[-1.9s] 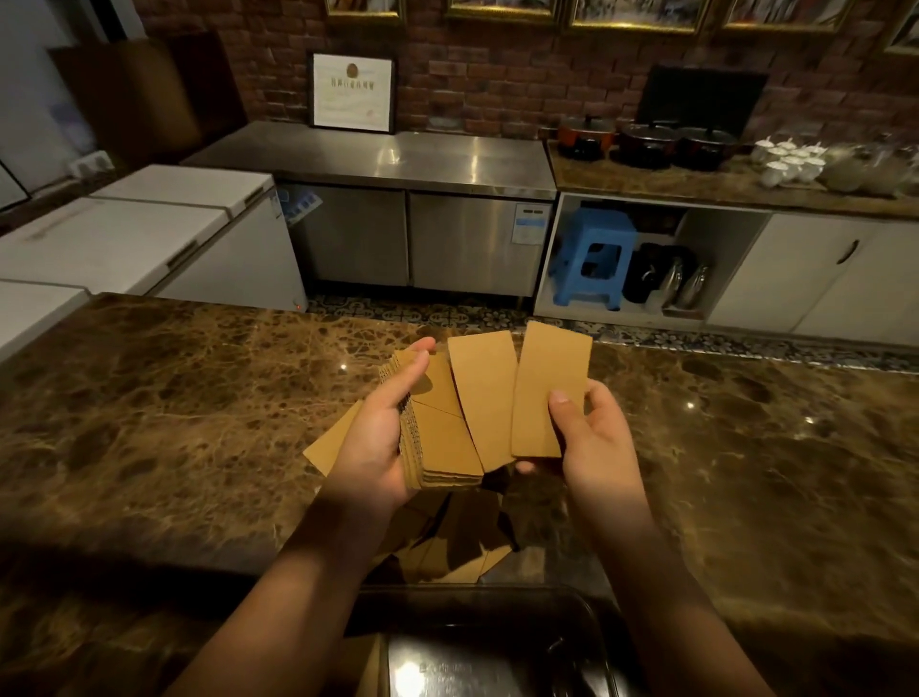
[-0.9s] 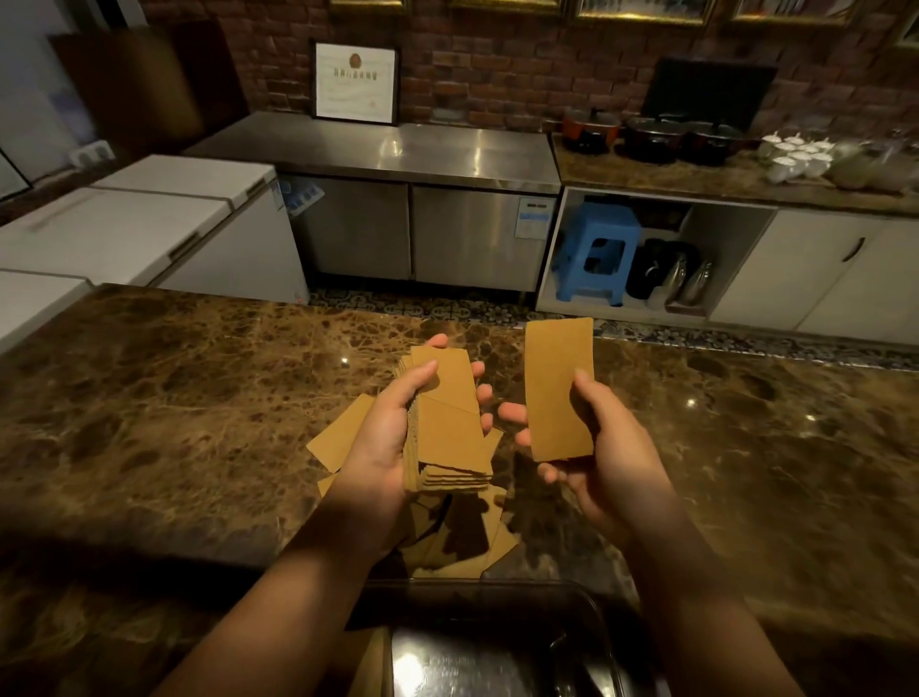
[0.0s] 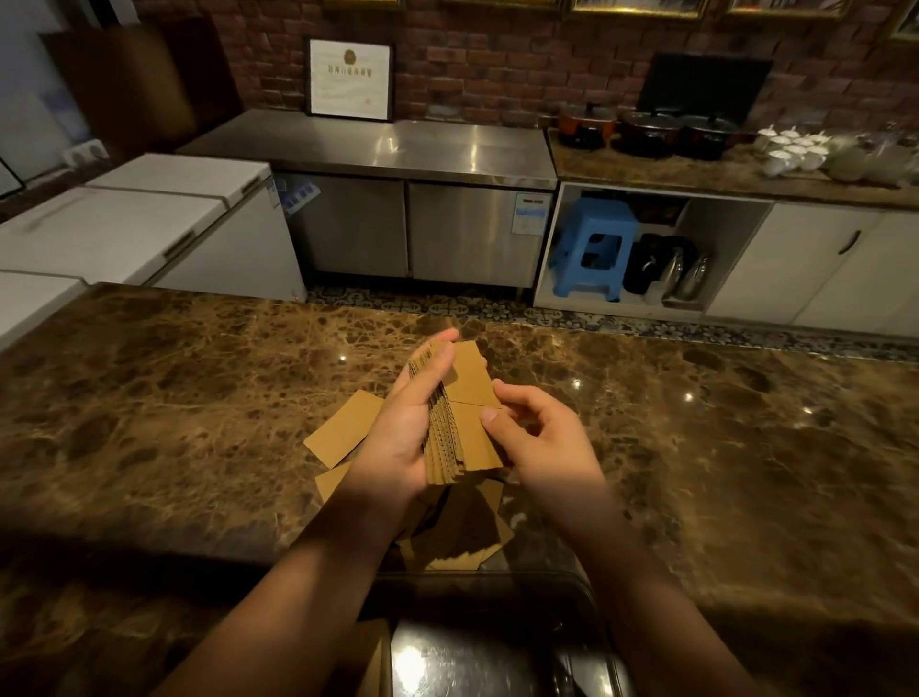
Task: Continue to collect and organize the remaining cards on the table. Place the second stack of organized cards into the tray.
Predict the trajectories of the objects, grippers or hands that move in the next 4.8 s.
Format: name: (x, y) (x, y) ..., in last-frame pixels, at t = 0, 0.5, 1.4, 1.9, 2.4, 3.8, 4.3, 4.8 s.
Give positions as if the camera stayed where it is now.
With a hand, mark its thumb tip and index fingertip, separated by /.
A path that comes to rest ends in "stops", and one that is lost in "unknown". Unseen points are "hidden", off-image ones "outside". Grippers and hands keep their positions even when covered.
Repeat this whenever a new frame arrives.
stack of brown cardboard cards: (459, 410) (348, 395) (449, 417) (431, 389) (482, 388) (611, 498) stops
left hand: (456, 353)/(466, 333) (318, 331)/(336, 342) (431, 332)/(452, 328) (375, 315)/(425, 306) (496, 339)/(480, 304) (590, 432)/(606, 420) (589, 415)/(608, 422) (587, 430)/(608, 434)
right hand: (483, 410)/(482, 385) (449, 503)/(475, 481) (555, 345)/(562, 324) (479, 443)/(457, 402) (519, 385)/(491, 381) (671, 483)/(674, 461) (693, 471)/(663, 452) (600, 508)/(629, 464)

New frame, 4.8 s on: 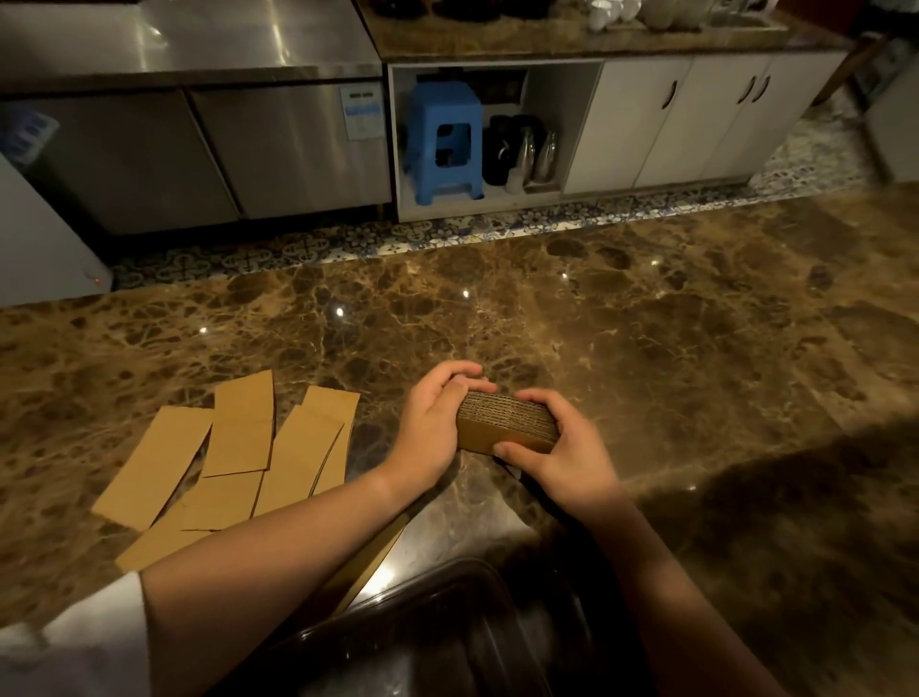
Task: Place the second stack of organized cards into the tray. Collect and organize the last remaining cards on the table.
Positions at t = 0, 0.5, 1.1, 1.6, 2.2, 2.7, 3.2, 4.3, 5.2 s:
stack of brown cardboard cards: (505, 423) (503, 374) (379, 550) outside outside outside stops
bunch of brown cardboard cards: (241, 467) (241, 467) (241, 467) (241, 467) (241, 467) (241, 467) (277, 473) (244, 417) (332, 375)
left hand: (460, 373)/(484, 370) (497, 460)/(461, 343) (312, 696)/(283, 612) outside outside (142, 526)/(146, 498) (249, 453)/(269, 438) (145, 375)/(180, 329) (149, 376)/(148, 352)
right hand: (494, 452)/(511, 397) (515, 442)/(521, 374) outside/(354, 545) outside/(389, 670) outside (188, 468)/(246, 477) (264, 441)/(285, 431) (278, 365)/(276, 334) (305, 378)/(289, 340)

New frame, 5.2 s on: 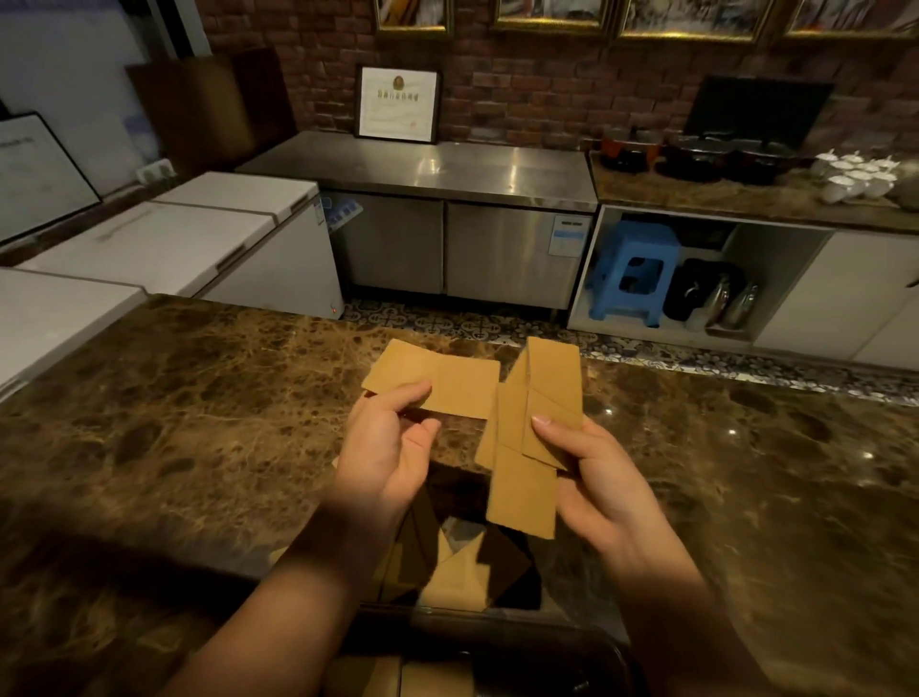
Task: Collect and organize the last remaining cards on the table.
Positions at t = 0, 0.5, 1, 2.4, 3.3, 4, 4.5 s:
bunch of brown cardboard cards: (531, 431) (507, 440) (486, 434) (459, 422) (462, 469) (361, 468) (334, 464)
left hand: (431, 387)/(426, 373) (471, 423)/(507, 422) (490, 395)/(491, 374) (470, 407)/(435, 348) (471, 475)/(501, 400) (377, 421)/(388, 408) (331, 418)/(334, 412)
right hand: (532, 423)/(519, 395) (506, 436)/(496, 403) (485, 456)/(473, 442) (523, 412)/(523, 394) (570, 387)/(560, 369) (463, 452)/(473, 426) (343, 552)/(416, 491)

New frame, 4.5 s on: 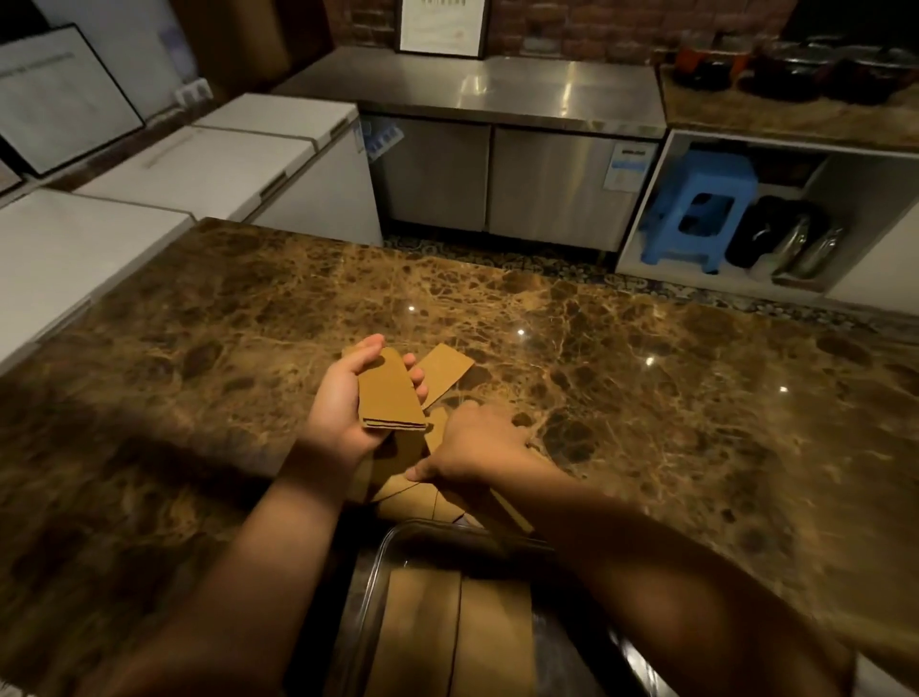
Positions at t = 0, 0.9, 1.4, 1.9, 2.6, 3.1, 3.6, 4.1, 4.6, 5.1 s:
bunch of brown cardboard cards: (389, 391) (499, 382) (485, 377) (462, 352) (470, 357) (471, 352) (503, 364) (493, 361) (485, 360) (500, 369)
left hand: (389, 344)/(390, 339) (519, 370)/(505, 308) (487, 305)/(497, 277) (473, 322)/(451, 259) (463, 298)/(463, 275) (442, 285)/(476, 281) (524, 336)/(501, 281) (504, 315)/(475, 296) (447, 292)/(482, 283) (513, 321)/(515, 287)
right hand: (401, 475)/(470, 423) (588, 353)/(582, 331) (569, 361)/(563, 331) (623, 346)/(611, 322) (668, 284)/(705, 257) (634, 345)/(639, 311) (625, 351)/(609, 332) (625, 341)/(642, 316) (642, 355)/(634, 321) (614, 355)/(601, 339)

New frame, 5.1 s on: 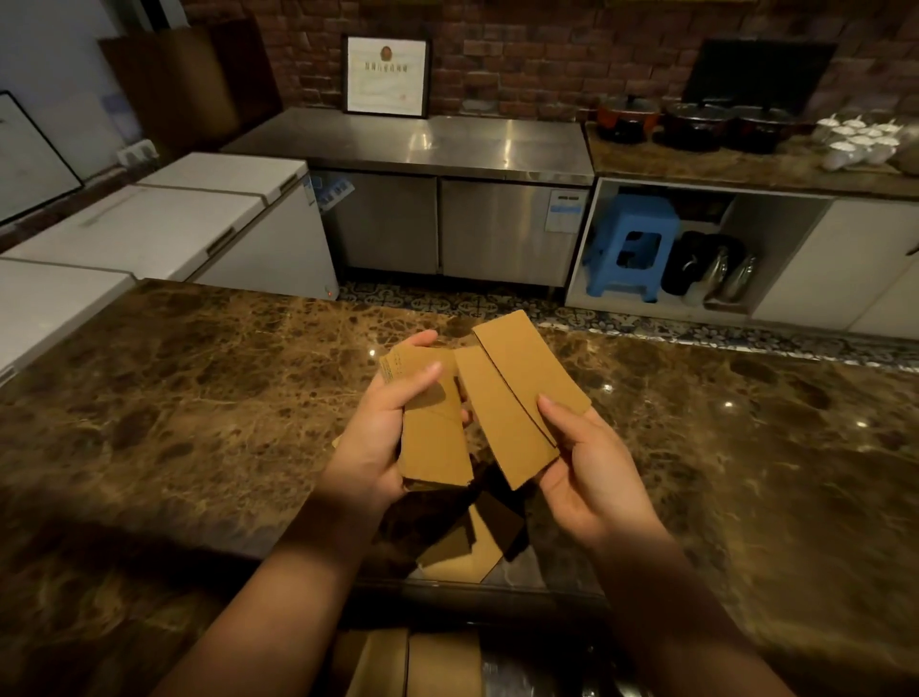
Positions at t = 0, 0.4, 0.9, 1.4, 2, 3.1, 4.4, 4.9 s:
bunch of brown cardboard cards: (432, 417) (444, 423) (441, 409) (451, 405) (304, 456) (365, 427) (447, 398) (502, 381)
left hand: (439, 371)/(442, 338) (448, 368)/(445, 338) (416, 347)/(438, 327) (416, 342)/(443, 327) (281, 394)/(305, 405) (364, 377)/(360, 364) (407, 350)/(434, 320) (510, 357)/(496, 308)
right hand: (536, 396)/(527, 380) (549, 378)/(561, 360) (566, 376)/(561, 358) (491, 454)/(466, 393) (467, 583)/(422, 506) (459, 373)/(468, 362) (493, 421)/(508, 349) (524, 398)/(514, 385)

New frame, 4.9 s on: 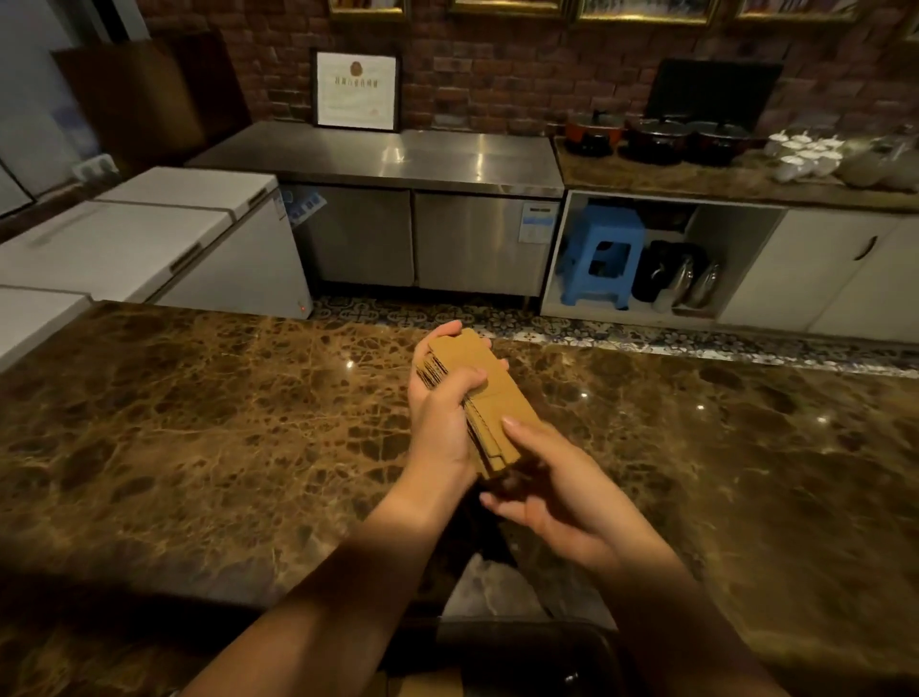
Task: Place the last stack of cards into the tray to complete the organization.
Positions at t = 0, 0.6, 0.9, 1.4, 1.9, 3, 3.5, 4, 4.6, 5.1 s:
bunch of brown cardboard cards: (477, 402) (583, 456) (572, 465) (572, 464) (568, 462) (587, 436) (580, 412) (534, 492) (501, 572) (453, 680)
left hand: (484, 377)/(468, 328) (546, 405)/(561, 421) (543, 419)/(554, 415) (539, 419)/(556, 419) (533, 417)/(556, 420) (567, 407)/(558, 380) (586, 417)/(567, 375) (529, 475)/(533, 436) (500, 564)/(493, 495) (454, 642)/(447, 585)
right hand: (499, 420)/(489, 405) (581, 478)/(602, 445) (606, 457)/(605, 445) (620, 453)/(606, 434) (613, 451)/(600, 433) (584, 462)/(612, 429) (587, 443)/(564, 403) (530, 535)/(535, 449) (516, 591)/(513, 502) (469, 692)/(470, 587)

